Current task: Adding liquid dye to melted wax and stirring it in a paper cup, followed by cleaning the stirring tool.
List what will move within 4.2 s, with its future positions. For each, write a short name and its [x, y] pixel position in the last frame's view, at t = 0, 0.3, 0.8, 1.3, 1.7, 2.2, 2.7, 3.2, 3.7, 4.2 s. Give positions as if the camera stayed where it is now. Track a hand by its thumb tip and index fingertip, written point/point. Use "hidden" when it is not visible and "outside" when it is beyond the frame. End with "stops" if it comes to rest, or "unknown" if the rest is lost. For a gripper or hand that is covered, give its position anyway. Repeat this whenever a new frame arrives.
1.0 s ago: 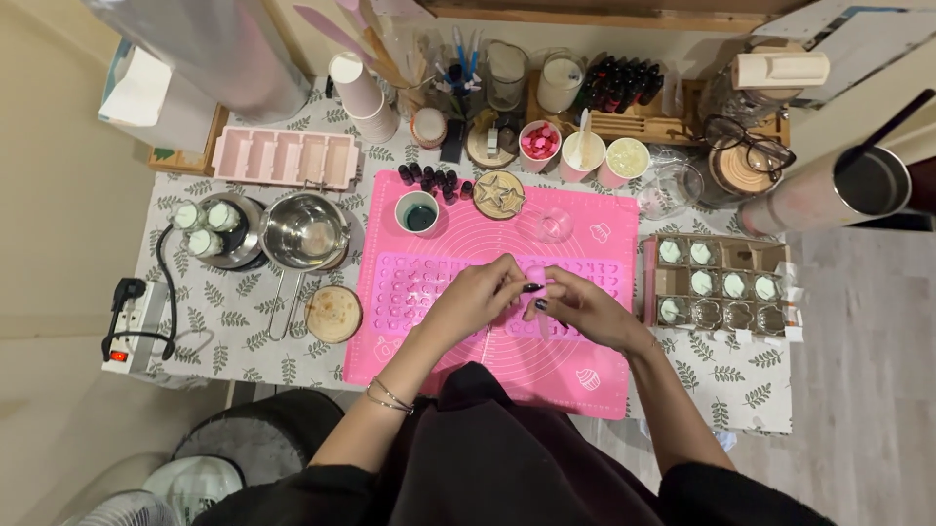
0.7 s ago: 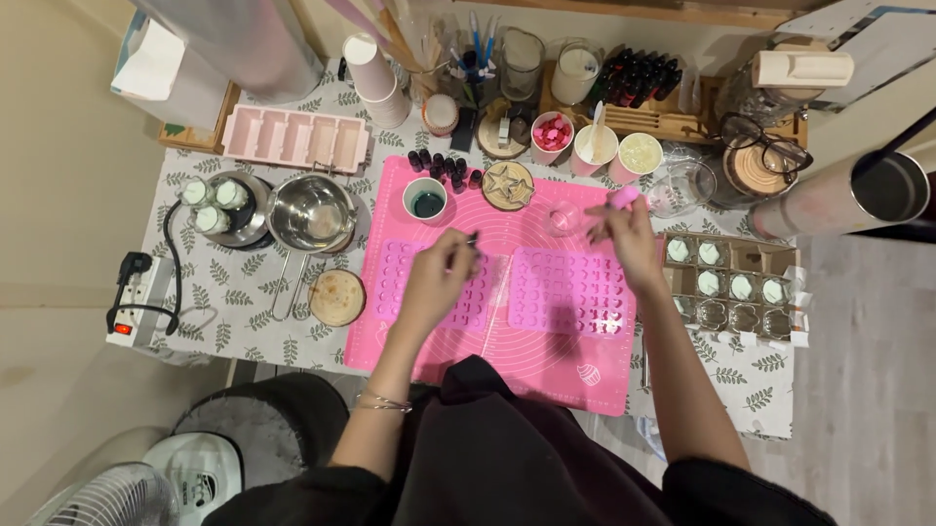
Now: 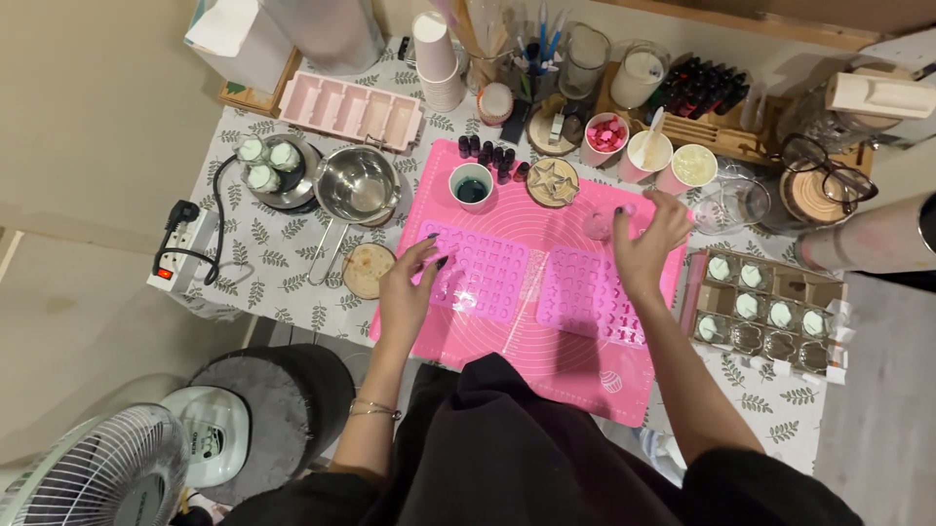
paper cup of dark green wax: [471, 186] [471, 186] [462, 196] [506, 206] [586, 247] [600, 271] [597, 292] [609, 299] [612, 301] [629, 290]
left hand: [434, 261]/[432, 239] [432, 234]/[435, 232] [433, 236]/[433, 229] [450, 230]/[458, 246] [508, 245]/[517, 236] [521, 266]/[527, 250] [516, 272]/[522, 276] [514, 318]/[507, 318] [515, 331]/[506, 323] [477, 282]/[495, 292]
right hand: [621, 212]/[646, 195] [522, 231]/[536, 208] [448, 223]/[484, 177] [491, 227]/[532, 187] [562, 259]/[616, 234] [575, 286]/[621, 252] [572, 303]/[616, 265] [584, 310]/[629, 279] [587, 310]/[630, 279] [597, 298]/[645, 272]

